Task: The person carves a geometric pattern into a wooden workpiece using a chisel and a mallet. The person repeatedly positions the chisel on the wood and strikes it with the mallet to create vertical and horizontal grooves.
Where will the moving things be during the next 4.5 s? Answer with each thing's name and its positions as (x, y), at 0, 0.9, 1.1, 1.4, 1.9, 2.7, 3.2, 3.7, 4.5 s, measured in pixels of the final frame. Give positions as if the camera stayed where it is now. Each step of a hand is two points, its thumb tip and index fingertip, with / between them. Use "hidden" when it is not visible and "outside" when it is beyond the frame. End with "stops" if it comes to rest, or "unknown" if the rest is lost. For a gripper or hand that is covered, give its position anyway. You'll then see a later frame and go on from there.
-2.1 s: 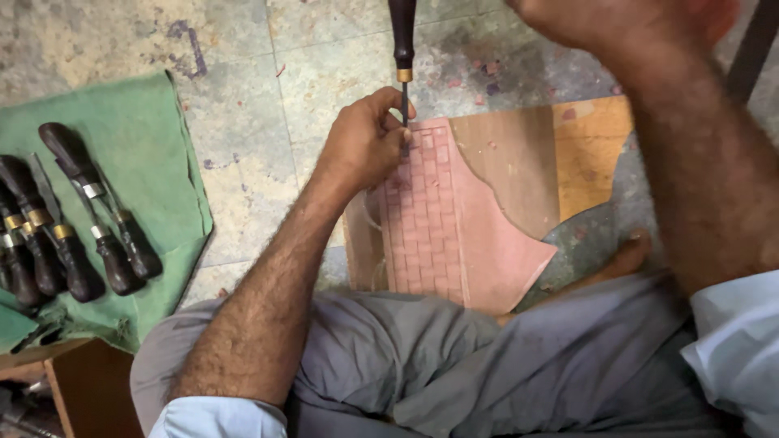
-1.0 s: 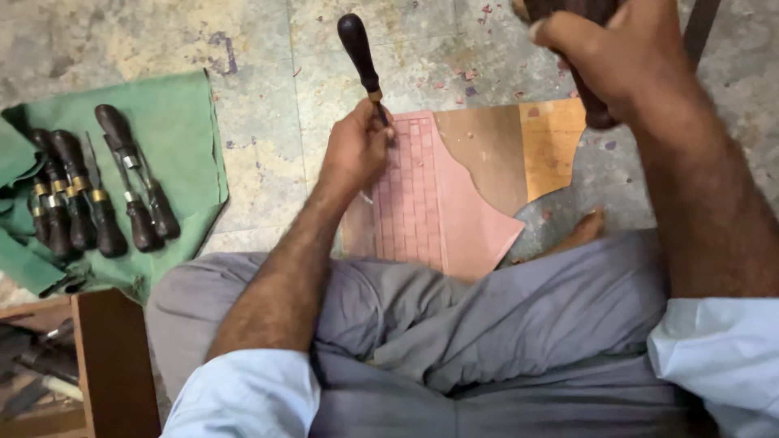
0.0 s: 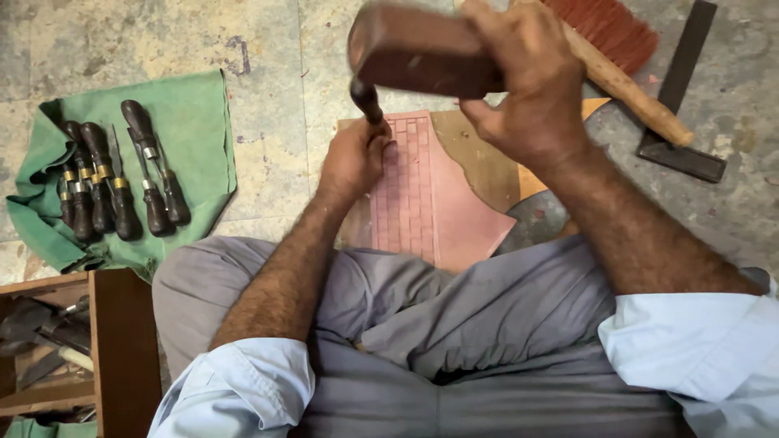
dark-handled chisel with brass ferrule: (371, 109) (374, 119) (377, 116) (338, 99) (343, 104) (366, 114) (336, 109) (379, 96) (352, 82)
dark wooden mallet: (450, 55) (450, 54) (452, 60) (457, 56) (478, 36) (451, 48) (478, 41) (502, 54) (483, 84)
left hand: (384, 137)/(385, 133) (389, 140)/(391, 137) (389, 138)/(390, 133) (366, 117)/(370, 115) (376, 128)/(377, 127) (380, 142)/(382, 141) (372, 114)/(372, 110) (381, 142)/(375, 136) (383, 112)/(375, 125)
right hand: (473, 90)/(468, 19) (476, 78)/(457, 7) (478, 85)/(453, 17) (470, 89)/(462, 15) (482, 69)/outside (466, 75)/(461, 3) (479, 73)/outside (505, 91)/(510, 37) (487, 126)/(496, 80)

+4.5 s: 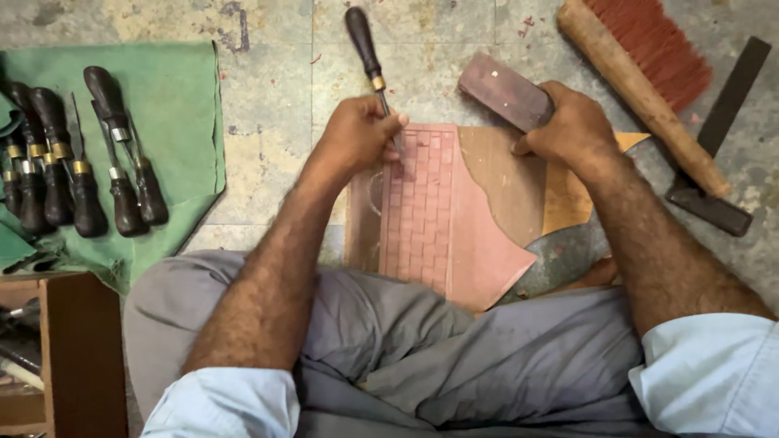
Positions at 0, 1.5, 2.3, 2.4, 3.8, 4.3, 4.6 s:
dark-handled chisel with brass ferrule: (377, 80) (406, 79) (366, 40) (358, 38) (365, 49) (371, 53) (387, 80)
dark wooden mallet: (526, 105) (556, 42) (527, 84) (519, 83) (526, 101) stops
left hand: (409, 121)/(397, 134) (413, 129)/(416, 114) (388, 94)/(387, 78) (385, 91)/(382, 74) (381, 99)/(381, 84) (378, 101)/(384, 91) (395, 133)/(389, 125)
right hand: (518, 149)/(534, 98) (531, 60)/(559, 40) (520, 118)/(539, 79) (490, 134)/(487, 102) (419, 214)/(396, 173) (421, 208)/(402, 175) (439, 185)/(417, 148)

